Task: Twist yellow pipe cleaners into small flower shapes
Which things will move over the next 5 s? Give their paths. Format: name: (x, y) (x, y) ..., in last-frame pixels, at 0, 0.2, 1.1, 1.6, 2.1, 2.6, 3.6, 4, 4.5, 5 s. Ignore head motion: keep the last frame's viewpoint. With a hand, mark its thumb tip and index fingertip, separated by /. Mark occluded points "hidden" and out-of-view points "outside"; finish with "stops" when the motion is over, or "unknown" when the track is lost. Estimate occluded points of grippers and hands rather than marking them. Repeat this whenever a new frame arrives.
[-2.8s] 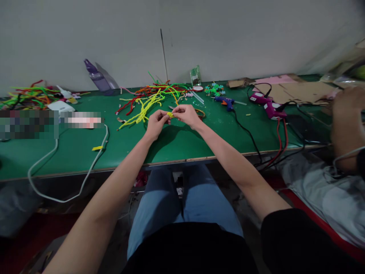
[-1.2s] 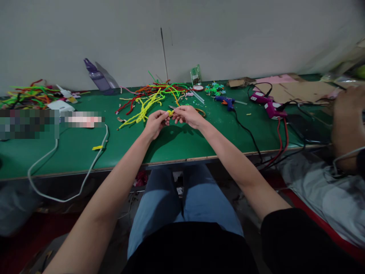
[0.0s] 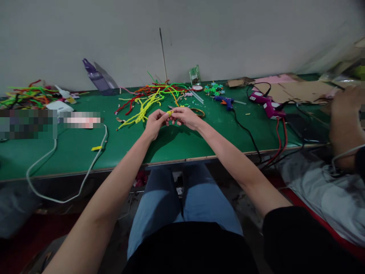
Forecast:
right hand: (169, 115)/(169, 116) (169, 114)/(169, 115) (171, 116)/(171, 117) (171, 115)/(172, 116) (170, 115)/(172, 116) (166, 115)/(172, 119) (168, 118)/(173, 123) (167, 116)/(173, 120) (168, 119)/(171, 124) (169, 120)/(170, 125)

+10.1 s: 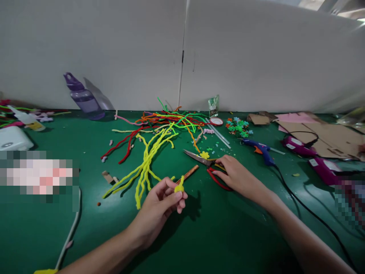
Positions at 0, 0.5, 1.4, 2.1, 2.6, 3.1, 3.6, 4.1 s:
yellow pipe cleaner: (180, 186) (170, 178) (179, 185) (177, 188) (180, 188) (191, 203) (192, 207) (188, 209)
scissors with red and olive handles: (211, 164) (216, 171) (203, 190) (204, 189) (207, 164) stops
left hand: (183, 192)/(175, 191) (177, 184)/(167, 184) (181, 191)/(174, 190) (182, 190)/(175, 190) (182, 189)/(182, 186) (191, 202)/(192, 196) (193, 204)/(191, 203) (198, 215)/(191, 208)
right hand: (215, 171)/(216, 165) (214, 191)/(215, 163) (202, 208)/(203, 189) (200, 202)/(207, 190) (209, 173)/(212, 160) (197, 197)/(192, 192) (197, 204)/(196, 209) (196, 211)/(193, 215)

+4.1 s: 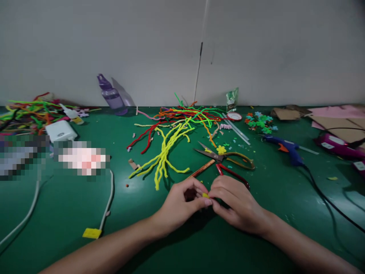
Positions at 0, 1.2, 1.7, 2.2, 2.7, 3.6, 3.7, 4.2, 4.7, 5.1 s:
yellow pipe cleaner: (205, 196) (207, 195) (206, 191) (207, 192) (206, 192) (208, 194) (209, 195) (209, 194) (205, 188) (205, 191)
left hand: (216, 203)/(207, 196) (215, 201)/(210, 195) (213, 198)/(206, 193) (213, 198)/(210, 191) (211, 197)/(209, 194) (215, 199)/(207, 193) (215, 200)/(207, 195) (214, 196)/(207, 193) (212, 193)/(205, 186) (215, 196)/(209, 199)
right hand: (213, 199)/(210, 202) (213, 198)/(211, 199) (213, 196)/(213, 198) (213, 198)/(212, 198) (214, 199)/(218, 204) (214, 196)/(212, 196) (215, 197)/(213, 198) (215, 199)/(216, 203) (213, 197)/(212, 198) (219, 193)/(212, 194)

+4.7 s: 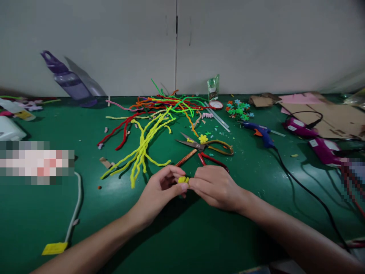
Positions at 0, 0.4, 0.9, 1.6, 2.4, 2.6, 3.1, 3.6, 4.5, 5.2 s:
yellow pipe cleaner: (184, 180) (184, 183) (182, 183) (184, 178) (180, 178) (180, 178) (183, 187) (185, 188) (188, 190) (184, 185)
left hand: (190, 185)/(184, 179) (194, 188)/(188, 190) (189, 185)/(178, 191) (191, 185)/(186, 184) (185, 180)/(185, 180) (187, 181)/(186, 180) (194, 192)/(190, 192) (197, 197)/(191, 196) (196, 199)/(193, 198) (193, 194)/(189, 199)

